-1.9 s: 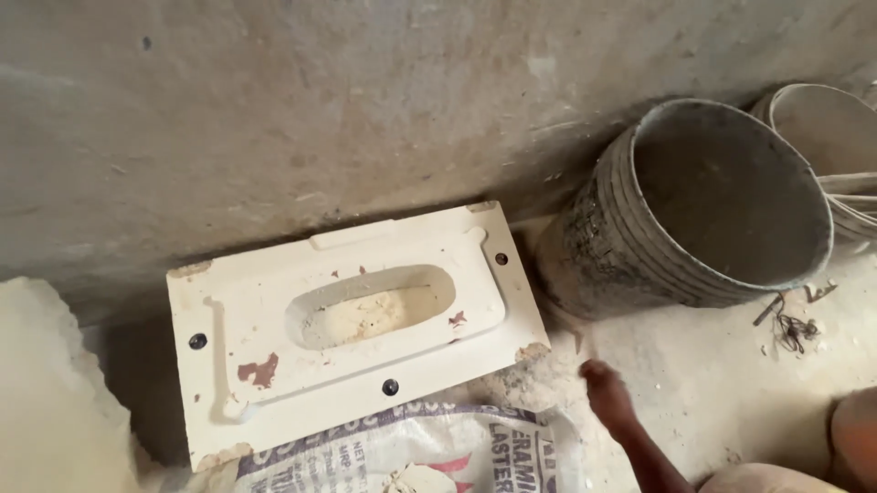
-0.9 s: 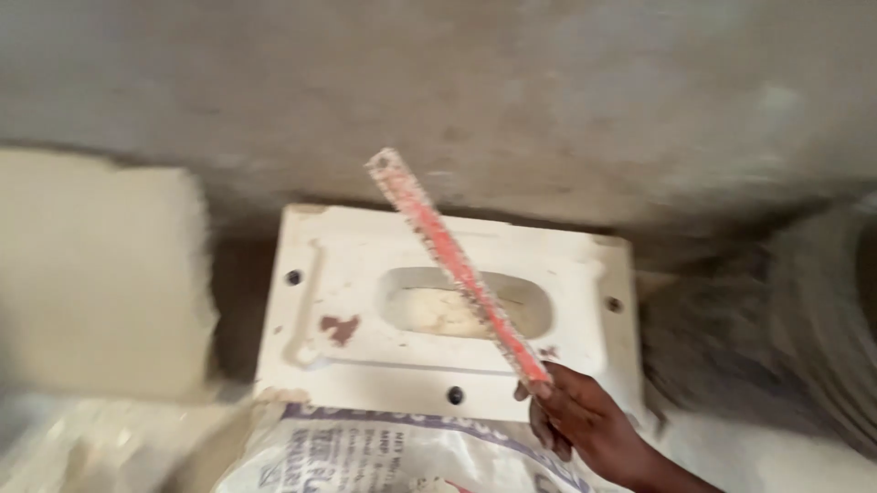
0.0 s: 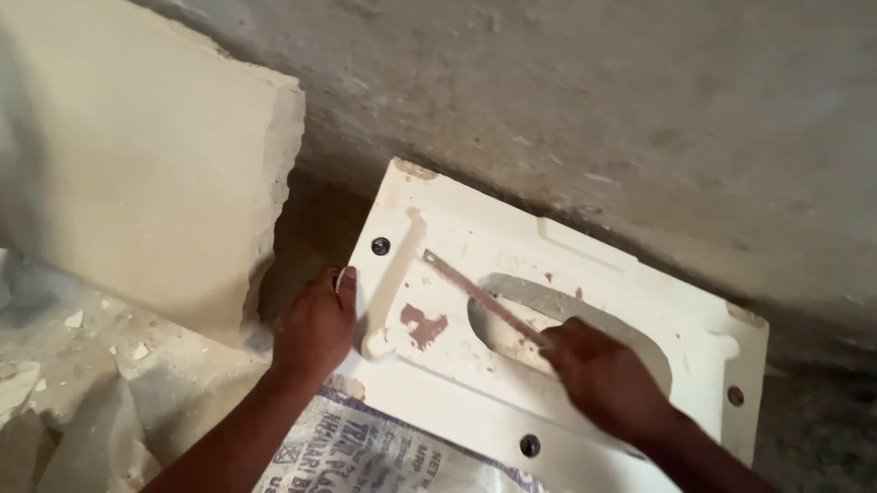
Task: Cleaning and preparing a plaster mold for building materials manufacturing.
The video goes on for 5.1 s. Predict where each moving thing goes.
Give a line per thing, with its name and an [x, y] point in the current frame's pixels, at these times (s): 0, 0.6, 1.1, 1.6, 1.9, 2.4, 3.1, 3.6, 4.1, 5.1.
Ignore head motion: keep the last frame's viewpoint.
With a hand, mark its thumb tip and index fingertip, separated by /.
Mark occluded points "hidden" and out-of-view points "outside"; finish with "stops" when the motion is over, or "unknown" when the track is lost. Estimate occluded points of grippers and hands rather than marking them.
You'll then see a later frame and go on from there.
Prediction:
red-orange hacksaw blade: [528, 330] [452, 234] [442, 260] [567, 329] [532, 351] [558, 359] [533, 297] [540, 284] [552, 310] [548, 334]
left hand: [350, 273]/[342, 280] [356, 273]/[343, 275] [360, 273]/[346, 267] [439, 246]/[444, 229] [434, 249]/[437, 247] [432, 271]/[430, 264] [417, 318]/[405, 307] [420, 301]/[409, 294] [422, 297]/[416, 291] [417, 315]/[417, 307]
right hand: [555, 350]/[553, 343] [473, 266]/[460, 220] [462, 291]/[453, 254] [480, 272]/[473, 251] [484, 281]/[474, 263] [483, 291]/[471, 279] [466, 306]/[456, 303] [480, 290]/[459, 282] [488, 296]/[465, 291] [477, 327]/[466, 315]

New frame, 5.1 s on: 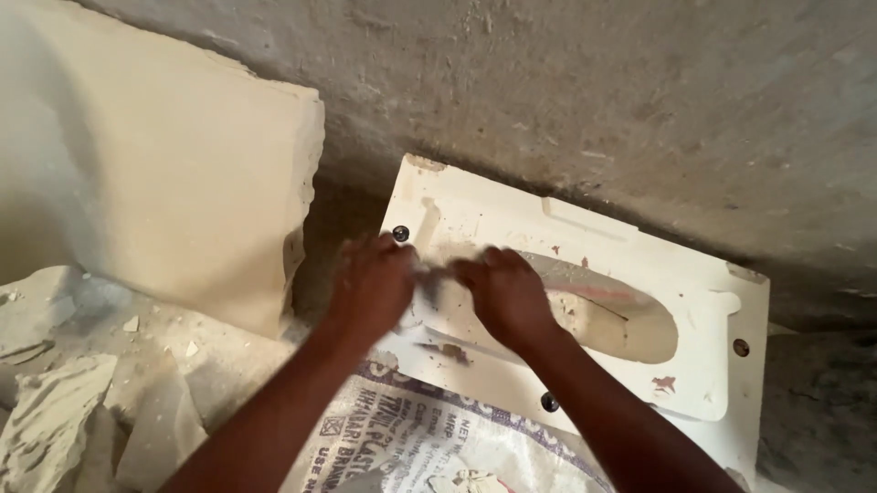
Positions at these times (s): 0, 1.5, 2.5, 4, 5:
red-orange hacksaw blade: [541, 283] [561, 288] [595, 344] [585, 406] [617, 407]
left hand: [409, 280]/[409, 273] [443, 318]/[432, 305] [482, 295]/[471, 283] [512, 317]/[506, 307] [528, 324]/[528, 313]
right hand: [470, 284]/[459, 274] [494, 300]/[479, 293] [516, 305]/[513, 291] [553, 347]/[541, 325] [578, 348]/[568, 333]

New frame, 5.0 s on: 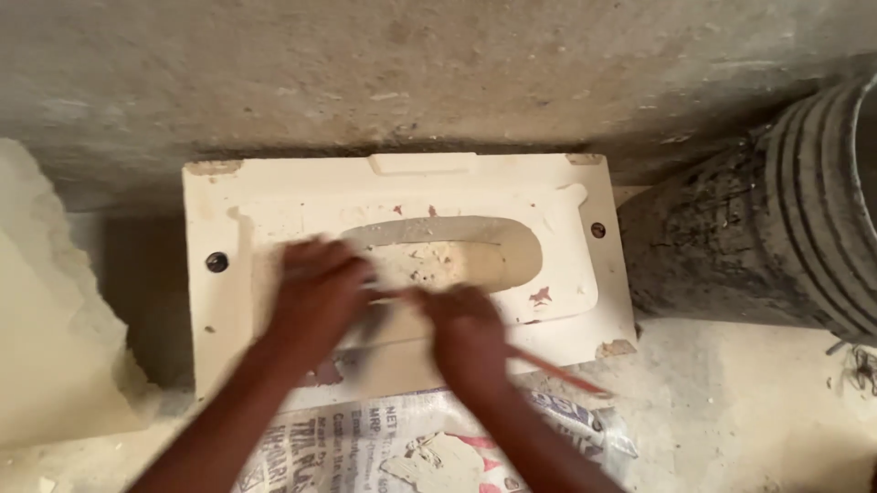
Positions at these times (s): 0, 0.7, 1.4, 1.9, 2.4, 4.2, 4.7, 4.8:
red-orange hacksaw blade: [486, 341] [492, 320] [534, 306] [513, 300] [534, 313] hidden hidden hidden
left hand: [383, 294]/[382, 283] [366, 292]/[357, 282] [417, 276]/[408, 270] [392, 291]/[388, 277] [427, 275]/[411, 270] unknown
right hand: [435, 300]/[423, 288] [422, 293]/[409, 284] [471, 287]/[462, 273] [452, 293]/[444, 279] [471, 287]/[464, 276] unknown

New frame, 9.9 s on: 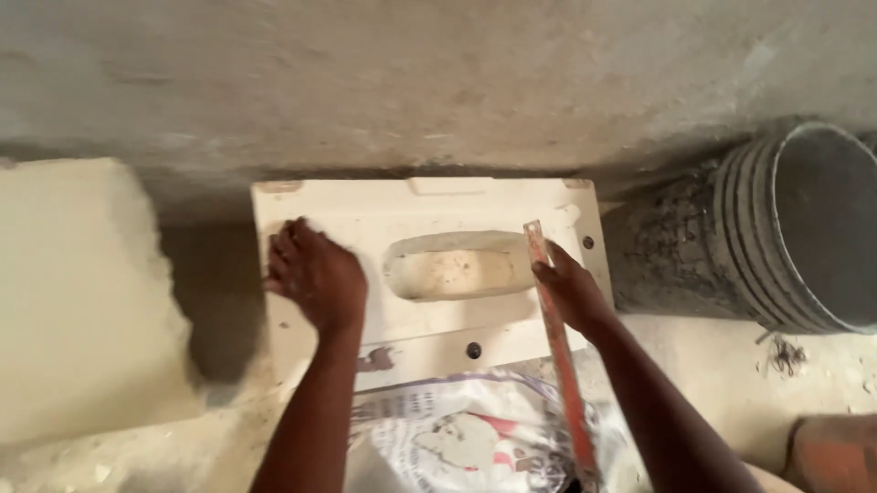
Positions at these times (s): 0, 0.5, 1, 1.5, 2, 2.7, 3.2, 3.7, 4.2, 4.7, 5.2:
red-orange hacksaw blade: [560, 356] [610, 373] [474, 235] [440, 200] [441, 205] [442, 202] [463, 206] [473, 215] [430, 275] [397, 229] [413, 219]
left hand: [323, 240]/[299, 228] [284, 234]/[273, 210] [348, 202]/[331, 179] [397, 180]/[388, 161] [405, 193]/[395, 182] [402, 182]/[389, 169] [400, 185]/[386, 177] [397, 208]/[386, 198] [388, 300]/[371, 298] [408, 228]/[387, 233] [425, 216]/[408, 221]
right hand: [544, 263]/[553, 243] [577, 340]/[574, 356] [462, 238]/[452, 204] [455, 217]/[441, 182] [462, 224]/[446, 189] [457, 217]/[445, 187] [457, 215]/[444, 187] [475, 229]/[445, 206] [502, 253]/[492, 251] [445, 215]/[448, 209] [471, 208]/[477, 199]

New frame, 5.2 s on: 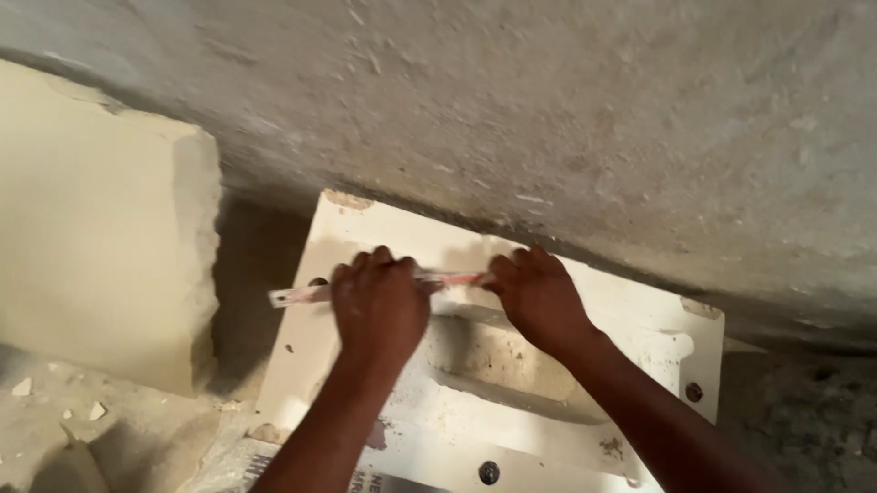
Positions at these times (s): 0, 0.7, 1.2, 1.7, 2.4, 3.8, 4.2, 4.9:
red-orange hacksaw blade: [411, 283] [392, 272] [411, 268] [416, 284] [414, 283] [358, 264] [396, 279] [428, 276]
left hand: [425, 286]/[403, 285] [411, 275]/[392, 269] [416, 274]/[398, 268] [416, 282]/[394, 270] [418, 287]/[394, 277] [381, 268]/[359, 258] [410, 276]/[381, 274] [431, 272]/[410, 258]
right hand: [487, 289]/[497, 280] [472, 280]/[480, 275] [475, 287]/[493, 284] [480, 299]/[488, 297] [480, 291]/[496, 283] [451, 269]/[464, 263] [463, 266]/[478, 252] [490, 275]/[503, 271]

